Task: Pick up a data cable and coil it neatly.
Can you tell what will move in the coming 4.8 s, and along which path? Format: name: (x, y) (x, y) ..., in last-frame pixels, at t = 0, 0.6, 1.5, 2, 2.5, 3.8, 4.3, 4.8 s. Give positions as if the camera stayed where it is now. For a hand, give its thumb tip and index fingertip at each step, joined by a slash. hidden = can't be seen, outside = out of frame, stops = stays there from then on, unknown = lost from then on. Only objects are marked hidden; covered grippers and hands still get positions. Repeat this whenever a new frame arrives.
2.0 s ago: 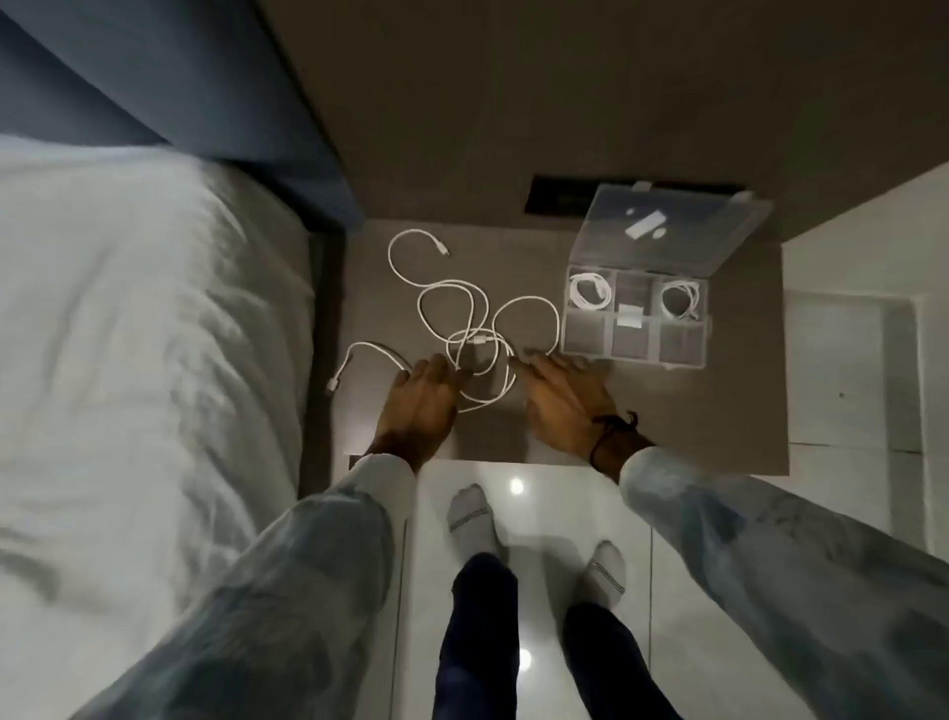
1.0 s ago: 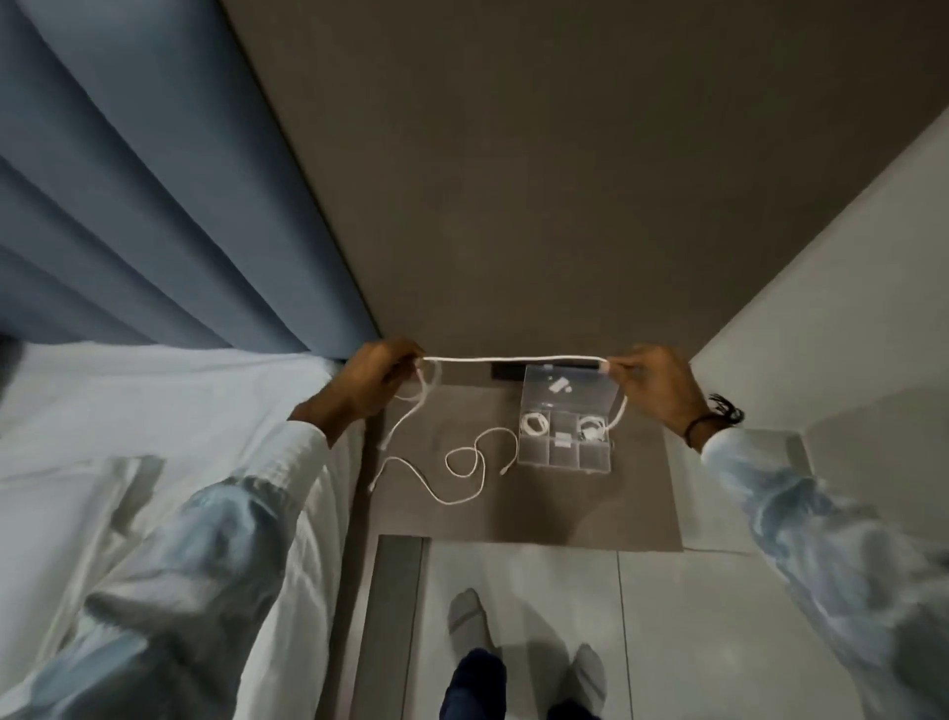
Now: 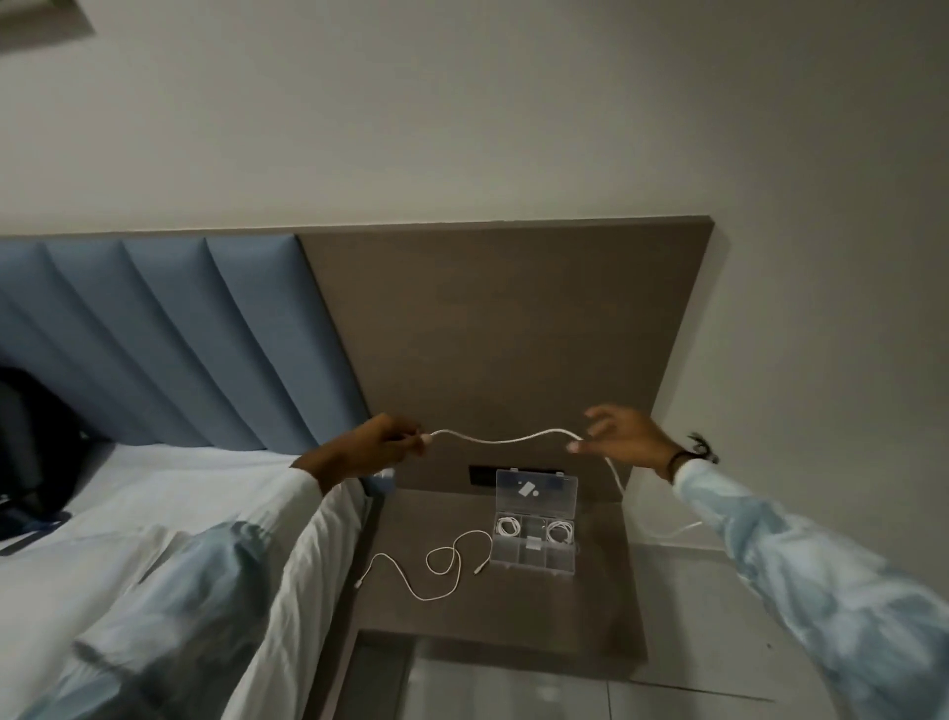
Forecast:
white data cable: (541, 434) (590, 445) (576, 415) (474, 421) (457, 367) (457, 426) (439, 397) (432, 410)
left hand: (427, 442)/(421, 460) (433, 400)/(429, 417) (442, 398)/(441, 424) (425, 335)/(430, 353) (416, 329)/(420, 340) (444, 406)/(434, 429) (412, 370)/(413, 386) (408, 376)/(427, 387)
right hand: (569, 449)/(581, 425) (549, 375)/(544, 393) (486, 370)/(493, 374) (452, 422)/(441, 432) (466, 389)/(458, 407) (467, 407)/(465, 408) (452, 433)/(440, 438) (433, 426)/(427, 422)

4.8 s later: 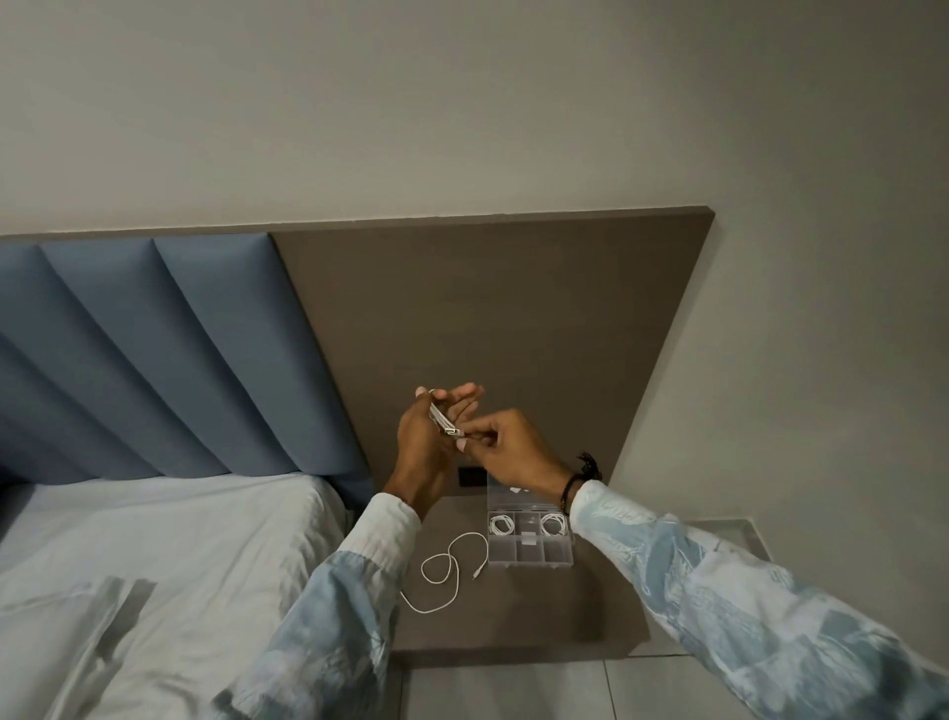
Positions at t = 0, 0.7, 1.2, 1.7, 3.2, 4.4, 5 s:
white data cable: (443, 420) (460, 415) (489, 409) (479, 422) (470, 428) (474, 462) (466, 460)
left hand: (423, 388)/(448, 398) (452, 390)/(475, 394) (462, 413)/(477, 419) (445, 395)/(453, 400) (449, 418)/(477, 417) (471, 444)/(460, 445) (460, 423)/(460, 429)
right hand: (459, 440)/(450, 436) (464, 429)/(469, 440) (484, 422)/(486, 440) (495, 410)/(487, 428) (482, 404)/(479, 424) (480, 438)/(486, 446) (468, 455)/(469, 452)

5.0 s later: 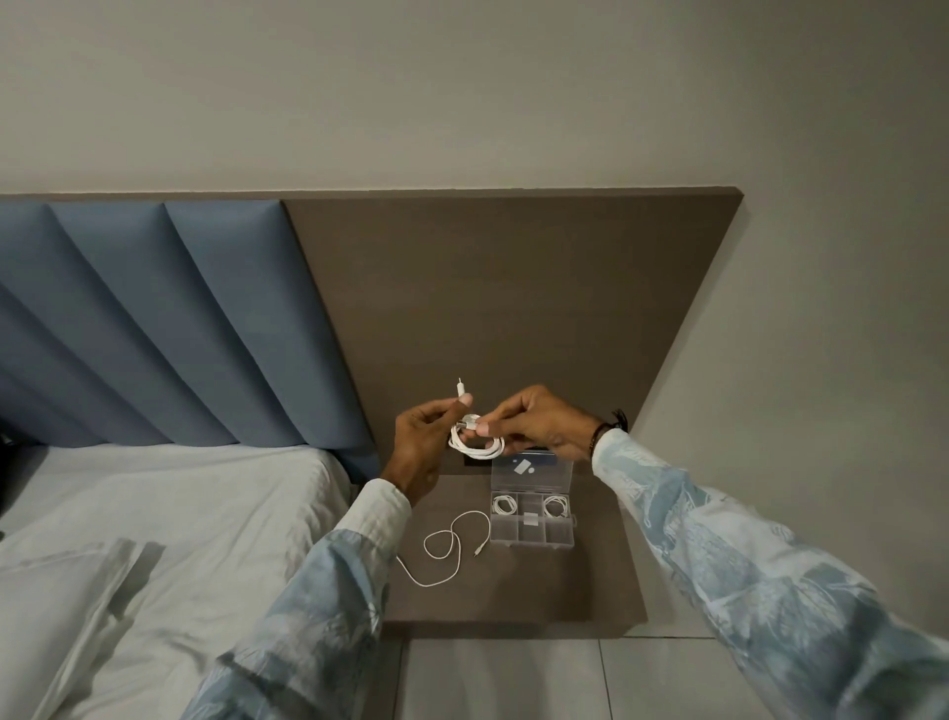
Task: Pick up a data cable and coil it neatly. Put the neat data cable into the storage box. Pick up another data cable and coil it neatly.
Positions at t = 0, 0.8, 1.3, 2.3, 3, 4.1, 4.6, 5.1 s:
white data cable: (476, 438) (491, 445) (478, 440) (510, 509) (502, 526) stops
white data cable: (440, 549) (440, 549) (440, 549) (440, 549) (440, 549) (441, 549) (436, 531) (469, 461)
left hand: (470, 401)/(470, 407) (492, 418)/(480, 419) (482, 430)/(472, 424) (496, 513)/(496, 500) (490, 533)/(493, 532) (397, 552)/(395, 539) (393, 549)/(397, 549) (378, 470)/(379, 483)
right hand: (478, 433)/(479, 430) (491, 450)/(500, 434) (477, 445)/(479, 425) (519, 512)/(521, 509) (504, 531)/(508, 523) (474, 543)/(473, 541) (412, 559)/(410, 552) (462, 446)/(460, 447)

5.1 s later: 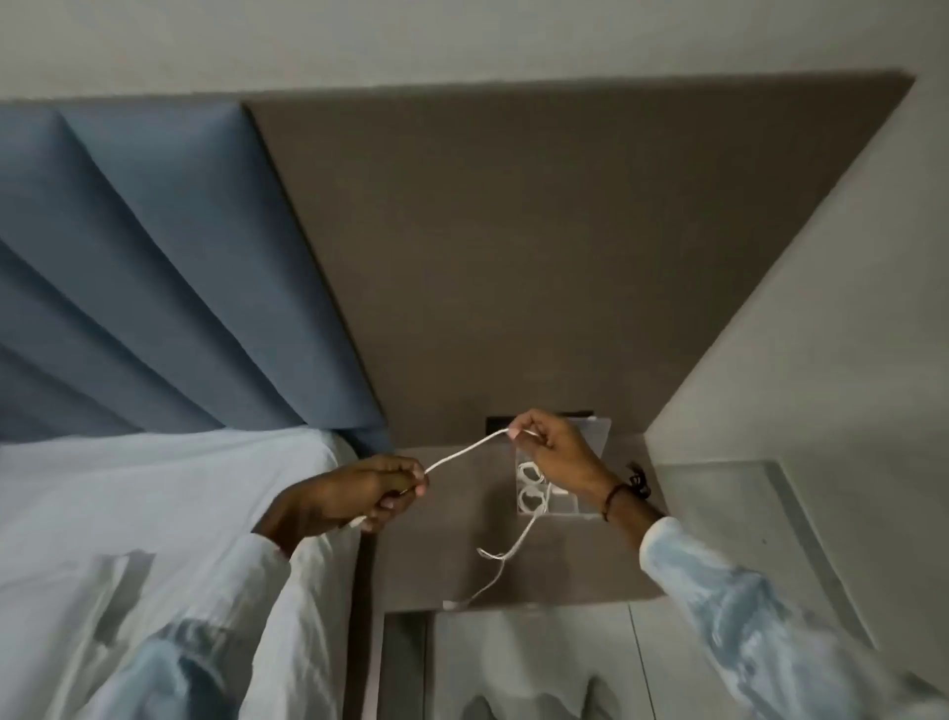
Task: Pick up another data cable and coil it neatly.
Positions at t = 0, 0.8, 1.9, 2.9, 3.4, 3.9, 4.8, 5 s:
white data cable: (522, 453) (700, 400) (620, 322) (456, 278) (482, 310) (526, 366) (534, 344) (542, 360)
left hand: (415, 477)/(420, 496) (643, 386)/(651, 417) (633, 240)/(664, 282) (465, 274)/(479, 306) (461, 269)/(478, 301) (524, 312)/(526, 399) (515, 298)/(523, 323) (528, 329)/(518, 326)
right hand: (515, 436)/(513, 439) (674, 411)/(671, 428) (668, 353)/(640, 381) (539, 366)/(547, 416) (564, 373)/(545, 400) (550, 359)/(558, 338) (558, 328)/(555, 322) (574, 341)/(572, 341)

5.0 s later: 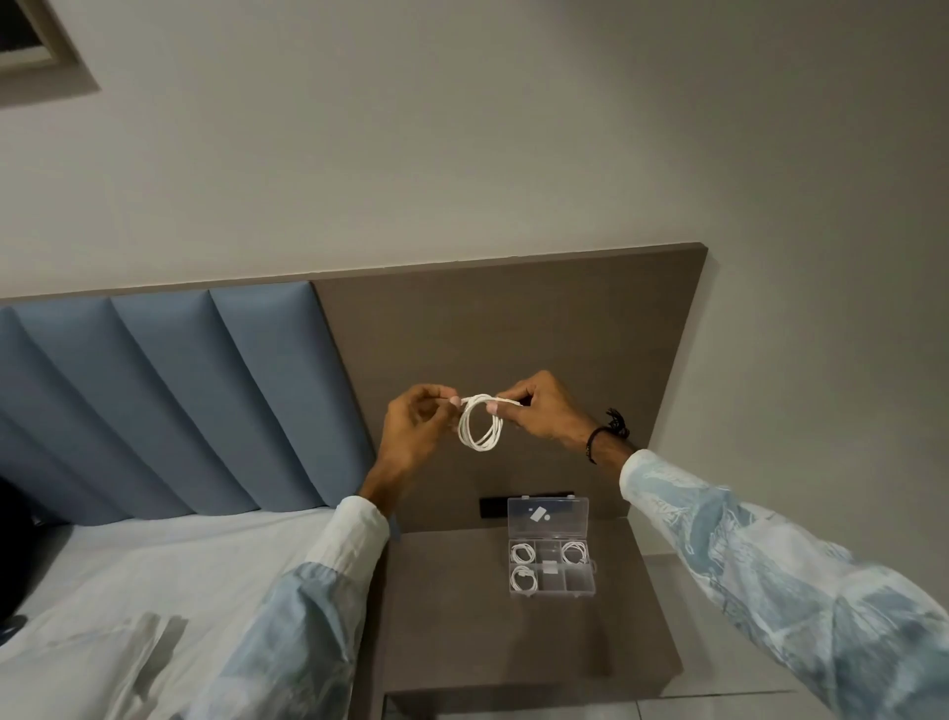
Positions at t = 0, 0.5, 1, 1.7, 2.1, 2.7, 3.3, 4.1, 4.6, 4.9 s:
white data cable: (479, 422) (483, 426) (475, 436) (471, 445) (478, 443) (482, 436) (481, 448) (479, 453) (491, 458) (490, 458)
left hand: (458, 398)/(455, 397) (460, 417)/(464, 412) (475, 430)/(472, 423) (469, 436)/(476, 432) (462, 436)/(469, 421) (460, 427)/(476, 424) (454, 449)/(461, 447) (470, 451)/(465, 443) (470, 456)/(479, 452) (457, 453)/(463, 450)
right hand: (490, 406)/(492, 407) (489, 406)/(492, 410) (481, 419)/(484, 418) (473, 416)/(471, 421) (472, 420)/(468, 418) (488, 419)/(482, 414) (486, 435)/(485, 426) (501, 438)/(502, 434) (499, 447)/(492, 438) (497, 449)/(491, 437)

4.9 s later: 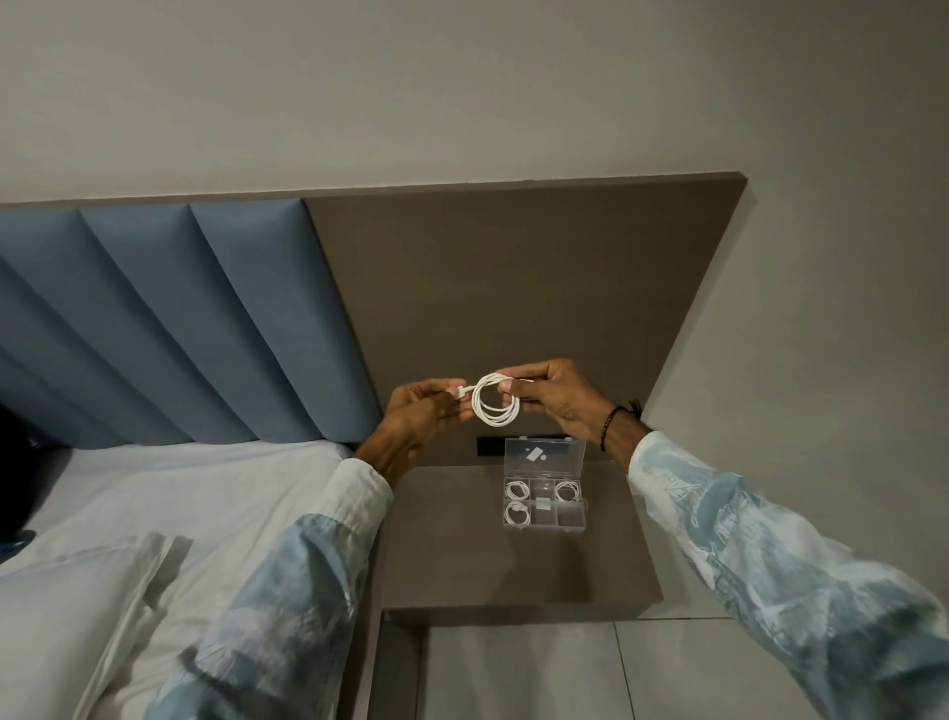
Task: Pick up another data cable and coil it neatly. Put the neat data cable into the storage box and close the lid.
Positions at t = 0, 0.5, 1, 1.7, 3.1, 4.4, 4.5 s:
white data cable: (495, 399) (496, 414) (528, 469) (571, 508) stops
clear plastic storage box with hinged lid: (544, 487) (544, 487) (544, 487) (544, 487) (544, 487) (540, 506) (540, 506)
left hand: (460, 392)/(466, 390) (474, 395)/(486, 397) (519, 472)/(520, 472) (565, 508)/(562, 507) (494, 457)/(490, 456) (523, 520)/(515, 511) (522, 523)/(515, 515)
right hand: (502, 390)/(496, 378) (504, 400)/(496, 396) (533, 458)/(536, 452) (583, 508)/(584, 508) (585, 462)/(581, 463) (571, 527)/(573, 523) (573, 528)/(574, 524)

